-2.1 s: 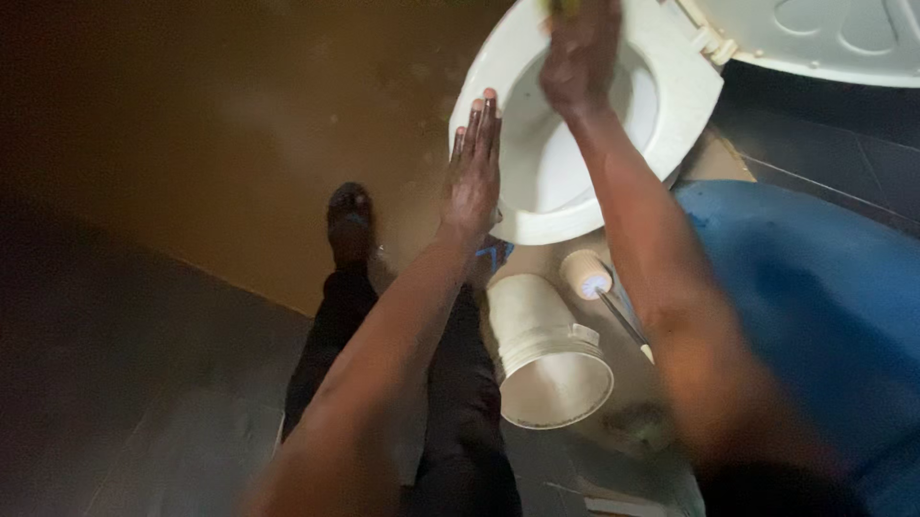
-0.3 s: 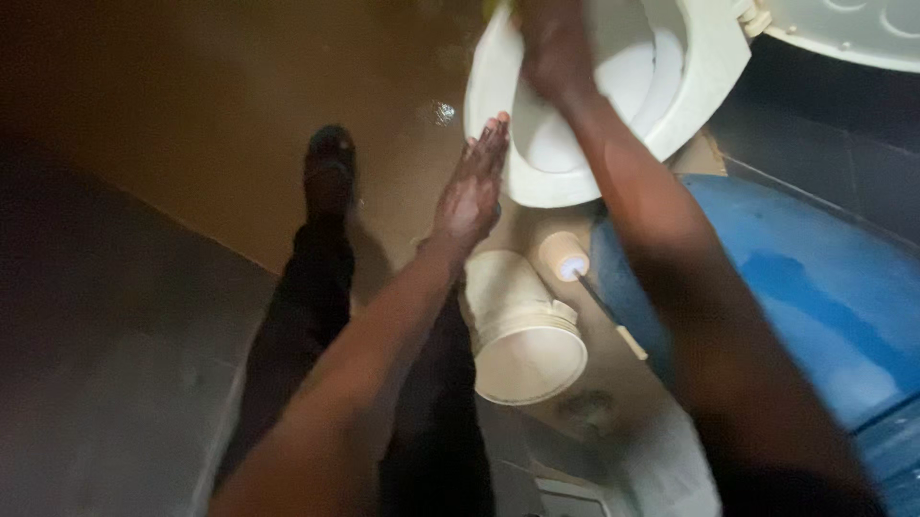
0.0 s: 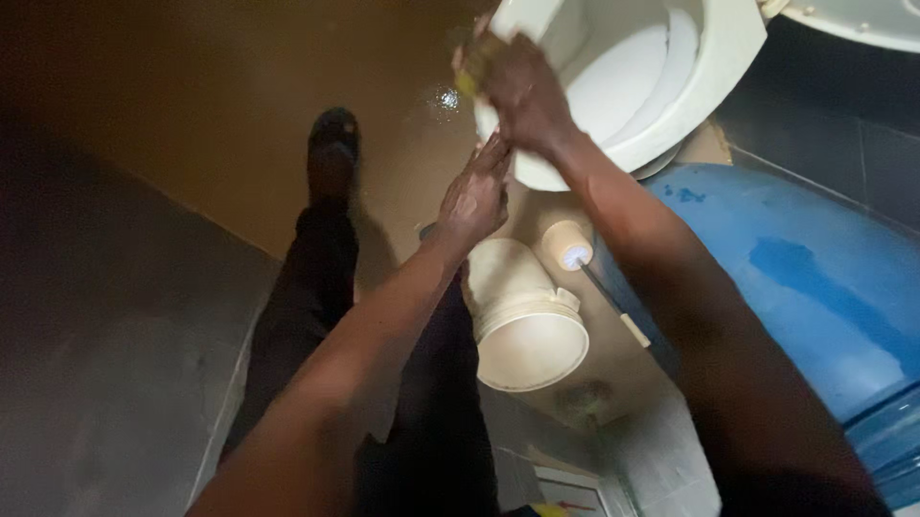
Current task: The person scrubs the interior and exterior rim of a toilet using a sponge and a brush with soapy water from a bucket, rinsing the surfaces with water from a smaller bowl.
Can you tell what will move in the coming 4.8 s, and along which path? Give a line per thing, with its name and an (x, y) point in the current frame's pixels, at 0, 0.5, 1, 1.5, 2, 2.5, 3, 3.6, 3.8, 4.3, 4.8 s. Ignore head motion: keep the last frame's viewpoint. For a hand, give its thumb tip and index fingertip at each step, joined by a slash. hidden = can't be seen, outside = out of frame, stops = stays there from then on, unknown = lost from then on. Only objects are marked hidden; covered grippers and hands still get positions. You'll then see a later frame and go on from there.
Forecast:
yellow sponge: (477, 69) (510, 59) (535, 173) (553, 194) (595, 200) (601, 201) (658, 157) (689, 141) (702, 120) (728, 82) (739, 76)
left hand: (492, 190)/(506, 138) (480, 186)/(469, 144) (489, 180)/(509, 131) (509, 190)/(510, 120) (499, 199)/(510, 114) (495, 207)/(516, 112) (496, 181)/(536, 117) (504, 208)/(522, 96) (500, 210)/(522, 91) (509, 212)/(523, 91) (509, 207)/(525, 87)
right hand: (487, 92)/(469, 53) (512, 86)/(507, 49) (529, 187)/(551, 158) (544, 200)/(562, 178) (581, 208)/(593, 184) (595, 209)/(600, 190) (636, 181)/(648, 153) (676, 128)/(716, 105) (683, 114)/(730, 99) (704, 74)/(762, 76) (726, 61)/(762, 52)

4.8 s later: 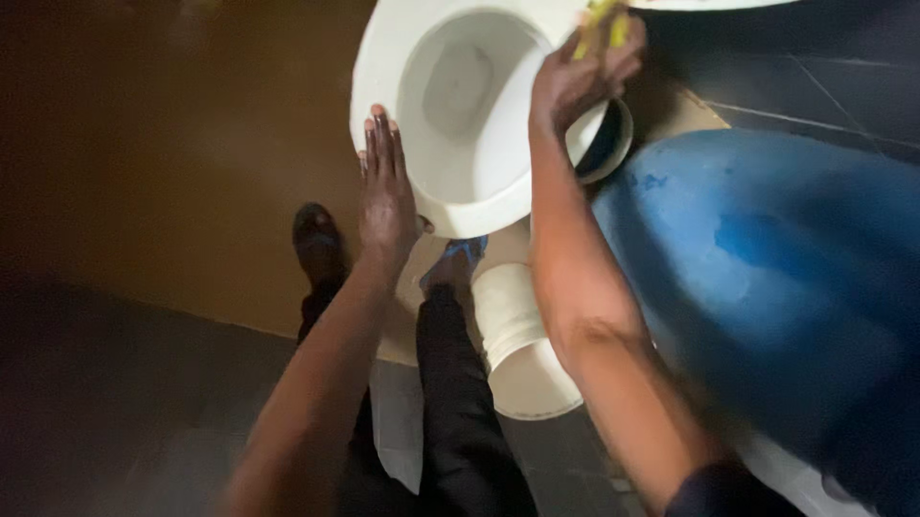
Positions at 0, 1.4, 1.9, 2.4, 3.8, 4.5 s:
yellow sponge: (601, 29) outside outside (375, 38) (377, 64) (420, 161)
left hand: (436, 228)/(388, 119) (411, 213)/(384, 118) (406, 194)/(383, 120) (412, 196)/(388, 121) (419, 193)/(414, 149) (454, 257)/(436, 219)
right hand: (580, 20)/outside (555, 13)/outside outside (395, 32)/outside (392, 93)/(373, 73) (426, 180)/(392, 169)

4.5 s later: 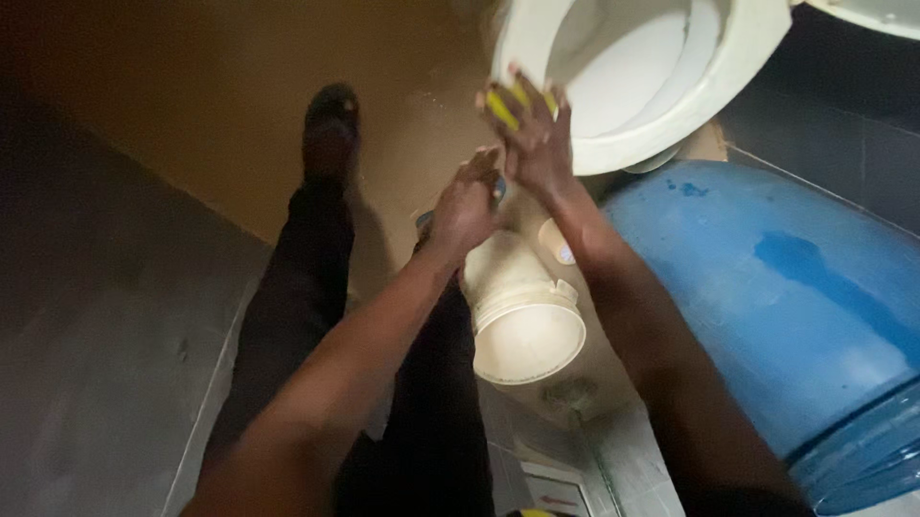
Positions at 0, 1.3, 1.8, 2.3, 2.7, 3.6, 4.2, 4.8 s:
yellow sponge: (515, 102) (484, 40) outside (494, 7) (482, 28) (501, 164) (557, 162) (568, 167)
left hand: (498, 213)/(494, 167) (500, 199)/(482, 109) (496, 191)/(485, 129) (490, 207)/(473, 148) (484, 200)/(474, 144) (442, 144)/(465, 103) (433, 143)/(450, 104) (427, 137)/(431, 48)
right hand: (508, 125)/(485, 97) (485, 44)/(470, 28) outside unknown

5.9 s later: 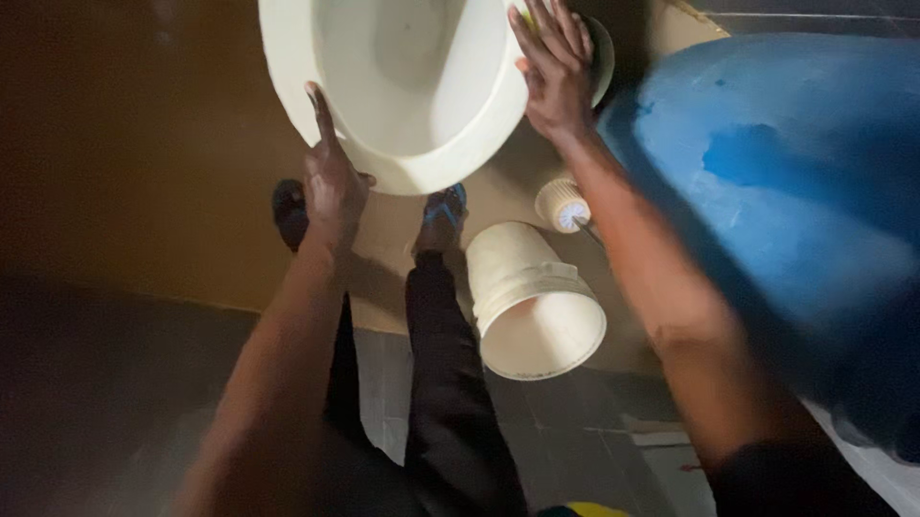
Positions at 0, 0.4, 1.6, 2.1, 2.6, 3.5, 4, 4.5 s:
yellow sponge: (538, 20) outside hidden hidden hidden hidden hidden hidden
left hand: (369, 162)/(310, 90) (374, 169)/(319, 79) (393, 171)/(329, 56) (344, 135)/(321, 53) (380, 178)/(319, 63) (370, 168)/(309, 60) (372, 156)/(312, 56) (381, 155)/(320, 74)
right hand: (515, 55)/(507, 14) (520, 20)/outside outside outside outside outside unknown

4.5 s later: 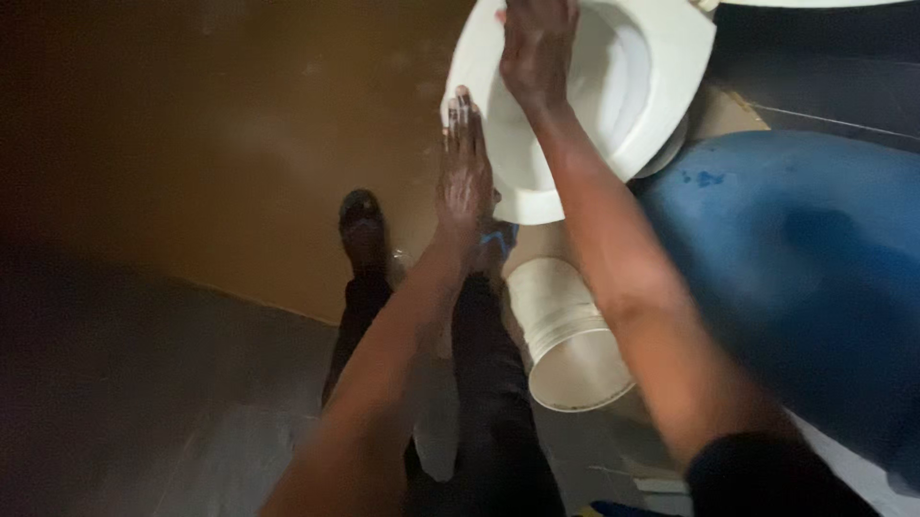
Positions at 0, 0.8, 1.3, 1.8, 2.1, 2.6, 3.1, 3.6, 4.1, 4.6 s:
yellow sponge: hidden (460, 150) (491, 189) (512, 207) (540, 219) (603, 175) (657, 107) (647, 68) (557, 187) (638, 90)
left hand: (492, 193)/(465, 113) (446, 206)/(423, 170) (461, 206)/(462, 155) (489, 199)/(454, 142) (489, 201)/(449, 136) (488, 201)/(452, 117) (501, 205)/(458, 110) (508, 212)/(462, 118) (511, 207)/(464, 112) (508, 204)/(465, 116)

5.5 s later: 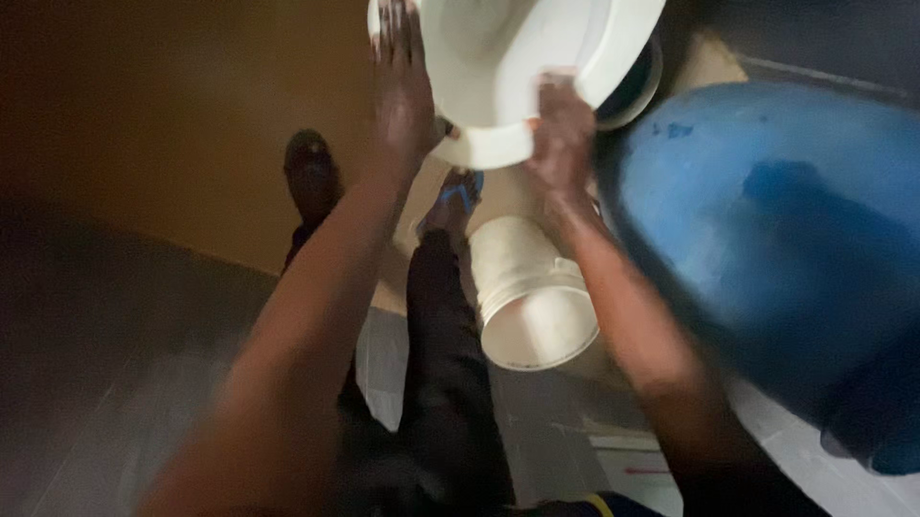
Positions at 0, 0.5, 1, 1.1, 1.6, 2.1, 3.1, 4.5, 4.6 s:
yellow sponge: (555, 92) (469, 121) (464, 8) outside outside outside outside (565, 86) (595, 61)
left hand: (457, 128)/(402, 14) (445, 97)/(429, 34) (457, 110)/(436, 34) (455, 116)/(436, 37) (444, 129)/(433, 26) (439, 131)/(435, 30) (450, 133)/(438, 37) (425, 107)/(432, 5) (426, 111)/(434, 15)
right hand: (533, 121)/(547, 83) (471, 133)/(471, 84) (455, 20)/outside outside outside outside outside (532, 104)/(530, 73) (558, 99)/(550, 71)

